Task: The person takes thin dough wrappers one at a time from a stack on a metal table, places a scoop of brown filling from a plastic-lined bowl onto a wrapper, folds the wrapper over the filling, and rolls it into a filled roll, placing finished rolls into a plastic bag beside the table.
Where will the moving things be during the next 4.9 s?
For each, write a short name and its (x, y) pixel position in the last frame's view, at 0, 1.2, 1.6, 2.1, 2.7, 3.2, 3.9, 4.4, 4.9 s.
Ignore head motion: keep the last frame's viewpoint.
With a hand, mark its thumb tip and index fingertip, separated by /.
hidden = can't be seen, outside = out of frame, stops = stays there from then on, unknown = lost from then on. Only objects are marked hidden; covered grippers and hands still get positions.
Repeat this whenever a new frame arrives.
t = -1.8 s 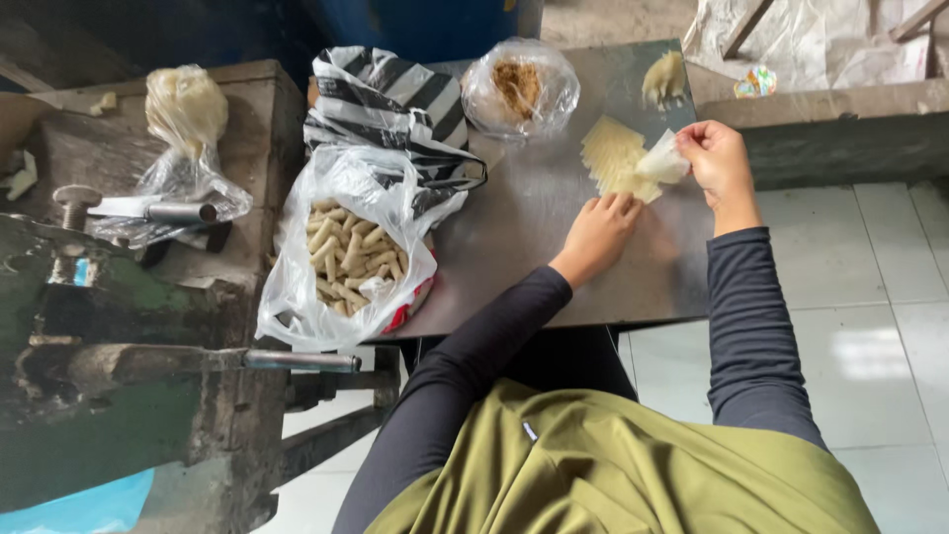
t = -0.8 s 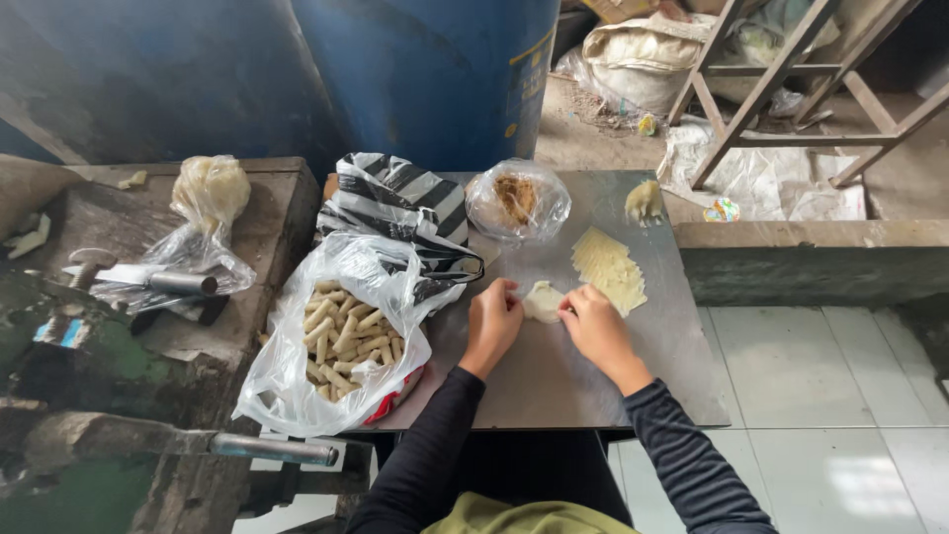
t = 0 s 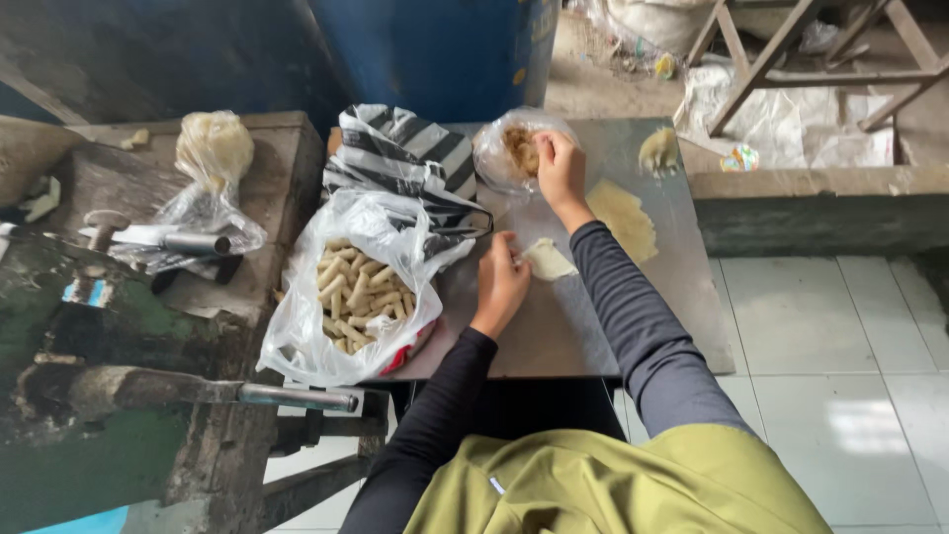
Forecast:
thin pale dough wrapper: (547, 261) (540, 268) (535, 270) (535, 265) (535, 262) (536, 258) (530, 254) stops
small metal spoon: (531, 144) (565, 251) (555, 273) (564, 275) (518, 159) stops
left hand: (527, 261)/(512, 236) (507, 270)/(503, 249) (508, 269)/(507, 248) (503, 263)/(506, 244) (504, 259)/(513, 236) (519, 259)/(520, 242) (518, 272)/(520, 264) (516, 254)/(517, 256) (528, 254)/(523, 247)
right hand: (535, 126)/(532, 126) (598, 243)/(585, 244) (571, 279)/(564, 272) (590, 300)/(576, 288) (544, 183)/(545, 148) (561, 266)/(567, 264) (544, 262)/(548, 247) (531, 266)/(530, 256) (539, 255)/(543, 248)

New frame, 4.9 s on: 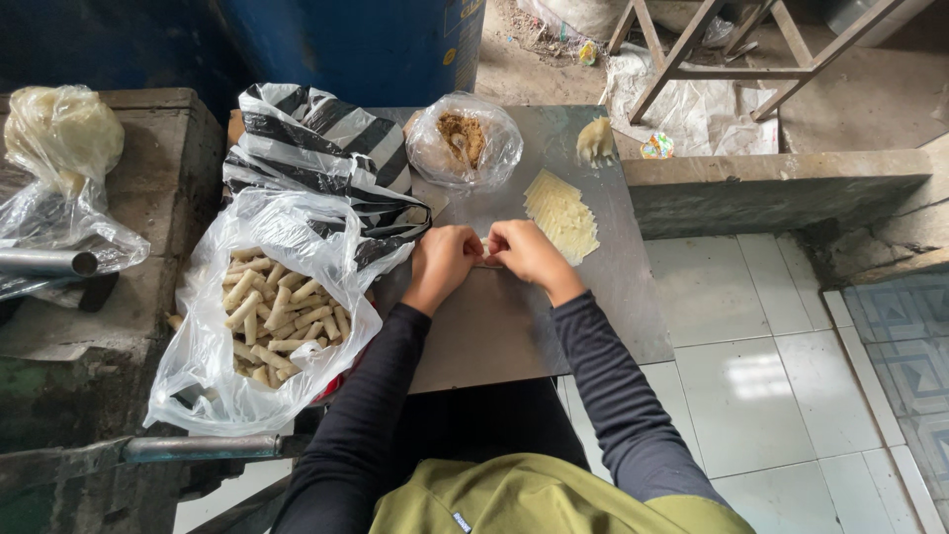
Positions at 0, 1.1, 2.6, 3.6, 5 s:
thin pale dough wrapper: (485, 251) (487, 246) (491, 244) (508, 250) (499, 274)
left hand: (482, 256)/(477, 249) (484, 253)/(475, 251) (482, 246)/(483, 242) (500, 253)/(505, 245) (501, 283)/(496, 257)
right hand: (492, 256)/(497, 249) (495, 251)/(502, 248) (502, 255)/(499, 239) (520, 243)/(516, 244) (506, 283)/(512, 267)

